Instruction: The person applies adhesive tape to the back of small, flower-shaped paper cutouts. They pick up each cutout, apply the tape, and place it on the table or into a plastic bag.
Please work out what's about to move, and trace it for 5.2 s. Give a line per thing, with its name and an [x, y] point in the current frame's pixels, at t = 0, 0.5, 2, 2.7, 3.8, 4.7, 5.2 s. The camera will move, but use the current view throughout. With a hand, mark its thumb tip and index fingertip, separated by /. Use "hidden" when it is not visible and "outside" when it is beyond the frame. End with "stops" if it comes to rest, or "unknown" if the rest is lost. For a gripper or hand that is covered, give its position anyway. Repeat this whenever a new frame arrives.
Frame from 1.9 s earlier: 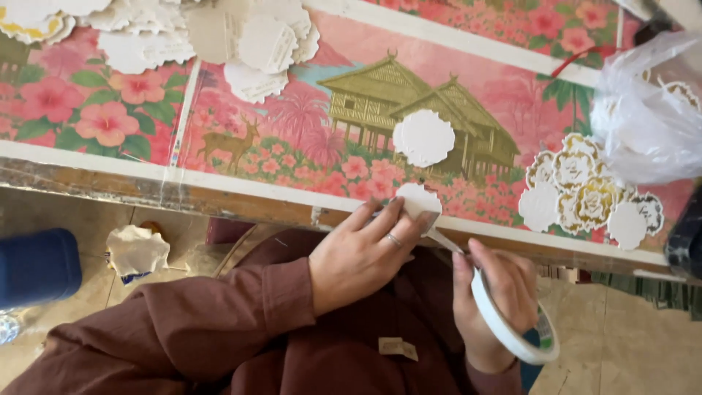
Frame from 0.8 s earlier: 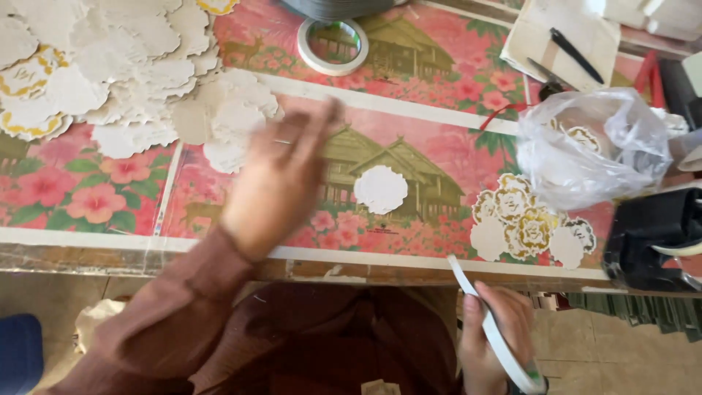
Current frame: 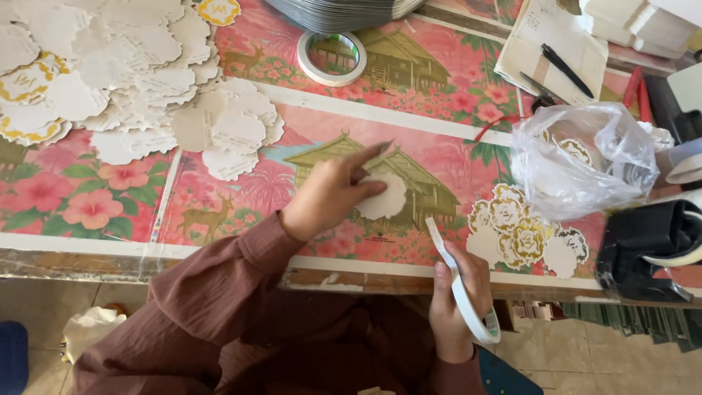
white adhesive tape roll: [472, 298] [475, 305] [468, 293] [489, 367] [485, 321] [499, 316] [450, 289]
flower-shaped paper cutout: [382, 196] [433, 242] [377, 259] [373, 274] [177, 119] stops
flower-shaped paper cutout: hidden [369, 196] [369, 196] [369, 196] [355, 248] [364, 257] [364, 252]
left hand: [383, 186]/[389, 143] [413, 249]/[436, 196] [355, 288]/[384, 269] [371, 300]/[392, 286] [348, 242]/[337, 175] [355, 277]/[378, 222] [343, 283]/[366, 254]
right hand: [445, 265]/[450, 246] [441, 264]/[444, 262] [406, 267]/[421, 229] [452, 332]/[469, 324] [444, 283]/[459, 265] [461, 279]/[477, 260] [395, 266]/[399, 240]

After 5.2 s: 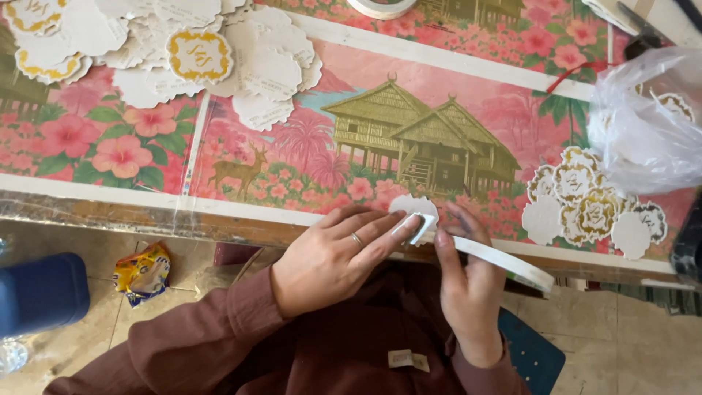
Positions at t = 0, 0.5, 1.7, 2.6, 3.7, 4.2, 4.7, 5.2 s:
white adhesive tape roll: [505, 264] [552, 284] [604, 283] [543, 283] [638, 328] outside [686, 190] [693, 192]
flower-shaped paper cutout: [412, 218] [413, 225] [224, 102] [242, 70] stops
clear plastic bag of cutouts: [649, 118] [649, 118] [649, 118] [649, 118] [649, 118] [634, 132] [640, 119] [617, 137]
left hand: [385, 251]/[415, 222] [405, 266]/[421, 232] [335, 151]/[327, 96] [436, 219]/[494, 187] [595, 146]/outside [628, 137]/outside [612, 149]/[694, 98] [584, 166]/[682, 83]
right hand: [442, 234]/[448, 206] [482, 245]/[498, 222] [494, 233]/[514, 204] [477, 222]/[477, 213] [569, 295]/[578, 278] outside [694, 160]/[693, 196] [650, 143]/[651, 141]

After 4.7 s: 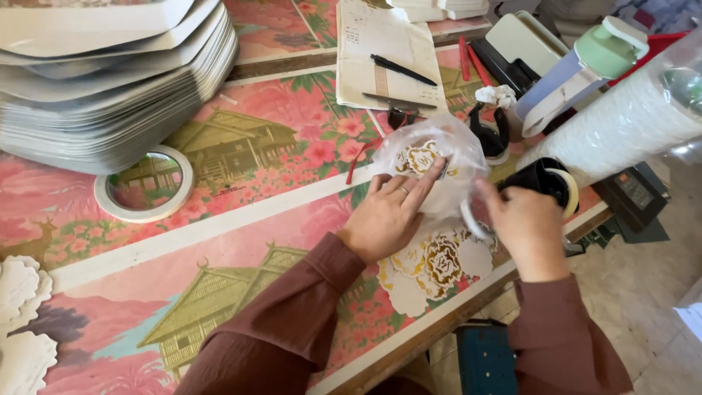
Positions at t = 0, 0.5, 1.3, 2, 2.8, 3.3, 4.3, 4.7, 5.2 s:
white adhesive tape roll: [480, 217] [482, 223] [483, 232] stops
clear plastic bag of cutouts: [431, 165] [429, 177] [432, 179] [435, 186] [427, 187] [436, 181] [443, 183] [441, 177] [436, 181]
thin stack of gold-printed cutouts: hidden hidden hidden [433, 206] [290, 218] [275, 214] stops
thick stack of gold-printed cutouts: hidden hidden hidden hidden hidden hidden [454, 177] [474, 193] [362, 270]
left hand: [418, 213]/[434, 166] [413, 226]/[423, 155] [406, 223]/[408, 169] [410, 232]/[403, 166] [293, 218]/[263, 156] [415, 217]/[424, 170] [416, 221]/[436, 186] [402, 218]/[417, 166] [340, 232]/[369, 240]
right hand: [474, 188]/[495, 206] [442, 189]/[444, 183] [427, 195]/[451, 187] [449, 203]/[450, 186] [445, 187]/[438, 182] [439, 215]/[455, 195] [442, 205]/[452, 176] [480, 202]/[467, 186] [363, 291]/[363, 264]

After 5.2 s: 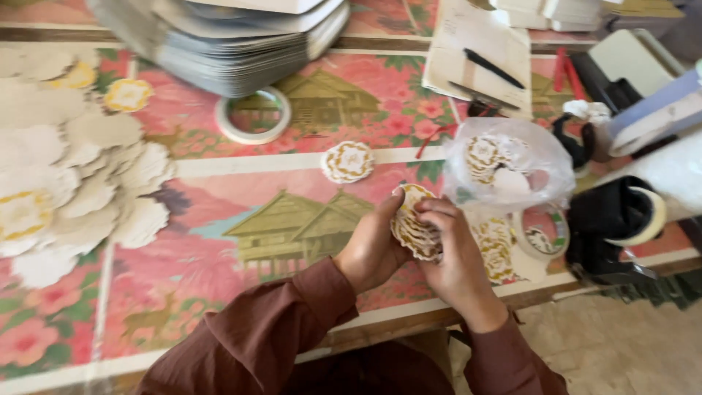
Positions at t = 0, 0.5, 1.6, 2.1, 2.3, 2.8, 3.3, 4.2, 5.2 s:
white adhesive tape roll: [542, 230] [542, 230] [542, 230] [548, 228] [572, 237] [601, 258] [571, 266] [449, 330] outside
thick stack of gold-printed cutouts: [418, 223] [351, 234] [329, 207] [324, 206] stops
flower-shaped paper cutout: hidden hidden hidden hidden [325, 190] [314, 180] [318, 186] [330, 289] [325, 288]
left hand: [404, 189]/[429, 203] [350, 225]/[352, 183] [326, 204]/[312, 143] [327, 195]/[339, 148] [321, 182]/[319, 137] [311, 172]/[305, 119] [311, 175]/[311, 131] [315, 319]/[340, 274] [373, 371]/[366, 308]
right hand: [413, 244]/[421, 215] [400, 251]/[404, 228] [402, 222]/[415, 204] [539, 239]/[548, 230] [591, 239]/[580, 234] [638, 276]/[634, 261] [624, 282]/[603, 280] [485, 334]/[466, 300] [382, 379]/[384, 349]

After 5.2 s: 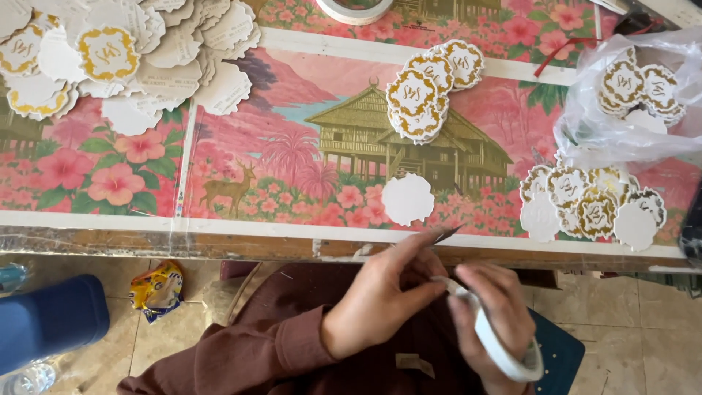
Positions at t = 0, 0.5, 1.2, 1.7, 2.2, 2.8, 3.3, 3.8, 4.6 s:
white adhesive tape roll: [502, 332] [526, 300] [485, 289] [500, 309] outside [532, 352] [526, 326] [548, 318] [517, 303]
flower-shaped paper cutout: [408, 199] [408, 221] [405, 229] [406, 227] [409, 234] [251, 116] [232, 93] stops
flower-shaped paper cutout: hidden hidden hidden hidden hidden hidden [412, 95] [417, 87] [399, 225]
left hand: [445, 289]/[451, 227] [415, 245]/[433, 178] [377, 260]/[403, 234] [412, 272]/[415, 236] [396, 263]/[423, 233] [251, 133]/[287, 104] [416, 98]/[403, 12] [407, 92]/[402, 29] [394, 216]/[406, 156]
right hand: [454, 299]/[462, 271] [471, 249]/[480, 224] [424, 246]/[423, 223] [446, 258]/[452, 242] [418, 358]/[422, 358] [505, 291]/[512, 276] [504, 271]/[529, 238] [512, 250]/[511, 232] [470, 247]/[486, 227]

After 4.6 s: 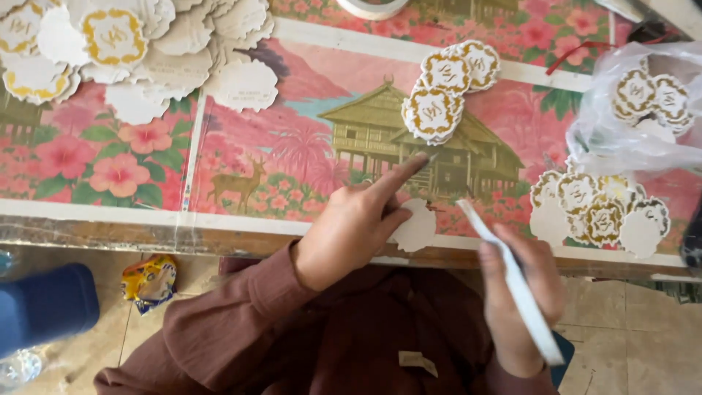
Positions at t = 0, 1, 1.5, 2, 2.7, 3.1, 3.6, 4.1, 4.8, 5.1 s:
white adhesive tape roll: [532, 307] [503, 302] [515, 312] [528, 350] [553, 332] [561, 314] [491, 310] [510, 303] [525, 311] [512, 383]
flower-shaped paper cutout: [411, 225] [411, 223] [411, 224] [377, 218] [262, 108] stops
flower-shaped paper cutout: hidden hidden hidden hidden hidden [449, 160] [429, 223] [407, 224] stops
left hand: [405, 215]/[422, 155] [385, 260]/[410, 238] [420, 277]/[422, 236] [366, 235]/[388, 225] [437, 137]/[472, 66] [454, 154]/[482, 95] [420, 234]/[454, 212] [379, 247]/[412, 223] [412, 277]/[417, 237] [399, 265]/[427, 244]
right hand: [481, 249]/[498, 229] [447, 240]/[442, 216] [459, 250]/[468, 253] [494, 275]/[499, 270] [520, 270]/[524, 258] [516, 250]/[517, 234] [430, 250]/[438, 237] [447, 248]/[441, 226] [473, 251]/[481, 236] [469, 343]/[470, 362]

